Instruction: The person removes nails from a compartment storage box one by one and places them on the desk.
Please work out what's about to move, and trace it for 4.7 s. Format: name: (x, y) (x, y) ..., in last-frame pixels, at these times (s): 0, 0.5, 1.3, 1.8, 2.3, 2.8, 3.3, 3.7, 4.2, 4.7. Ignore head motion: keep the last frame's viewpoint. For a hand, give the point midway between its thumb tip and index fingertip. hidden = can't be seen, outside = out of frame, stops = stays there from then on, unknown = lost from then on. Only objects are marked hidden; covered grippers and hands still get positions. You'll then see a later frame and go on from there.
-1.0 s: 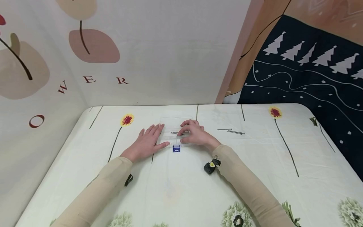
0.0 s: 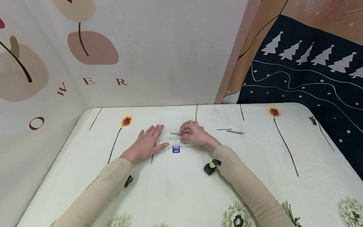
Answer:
long metal nail: (184, 133) (185, 133) (193, 128) (204, 127) (212, 128) (220, 130) (222, 132) stops
right hand: (175, 138) (177, 136) (188, 126) (196, 124) (205, 126) (213, 129) (216, 130) (217, 128) (210, 128) (200, 129)

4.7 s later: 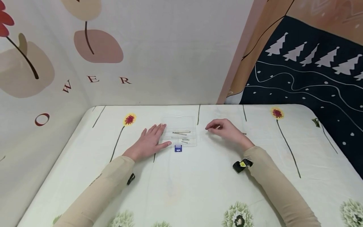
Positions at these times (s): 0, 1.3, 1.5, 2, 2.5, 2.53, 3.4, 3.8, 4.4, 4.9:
long metal nail: (180, 132) (180, 132) (180, 132) (180, 133) (180, 134) (180, 134) (179, 136) (179, 136) (172, 139) (171, 141)
right hand: (203, 129) (180, 130) (177, 132) (171, 136) (170, 137) (170, 136) (168, 139) (169, 137) stops

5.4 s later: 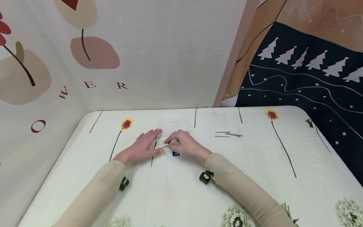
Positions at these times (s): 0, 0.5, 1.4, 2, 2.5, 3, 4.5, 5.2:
long metal nail: (163, 147) (166, 148) (164, 150) (164, 149) (164, 150) (164, 149) (199, 130) (220, 132)
right hand: (162, 145) (157, 150) (158, 155) (157, 155) (156, 152) (155, 149) (188, 129) (209, 130)

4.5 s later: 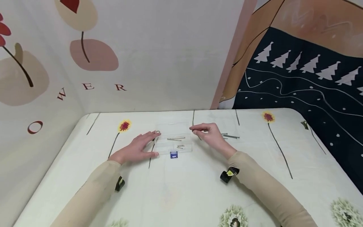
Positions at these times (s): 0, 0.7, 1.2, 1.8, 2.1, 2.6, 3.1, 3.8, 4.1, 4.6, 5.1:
long metal nail: (197, 131) (218, 133) (224, 138) (226, 141) stops
right hand: (186, 131) (207, 132) (216, 135) (219, 131) (220, 128) (212, 130) (200, 136) (185, 137) (179, 139) (170, 141) (166, 144)

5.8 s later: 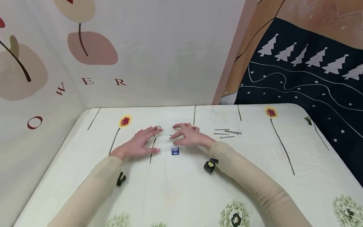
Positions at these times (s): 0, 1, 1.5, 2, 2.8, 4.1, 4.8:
long metal nail: (175, 139) (175, 139) (175, 137) (173, 138) (183, 129) (214, 131) (231, 134)
right hand: (167, 141) (166, 142) (167, 140) (167, 138) (175, 127) (206, 129) (222, 130)

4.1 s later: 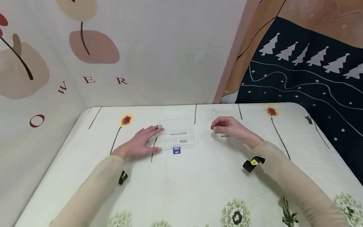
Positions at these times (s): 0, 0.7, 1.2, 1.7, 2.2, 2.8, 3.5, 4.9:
long metal nail: (216, 130) (232, 133) (234, 137) stops
right hand: (208, 128) (223, 129) (228, 131) (227, 130) (215, 130) (204, 130) (189, 131) (180, 138)

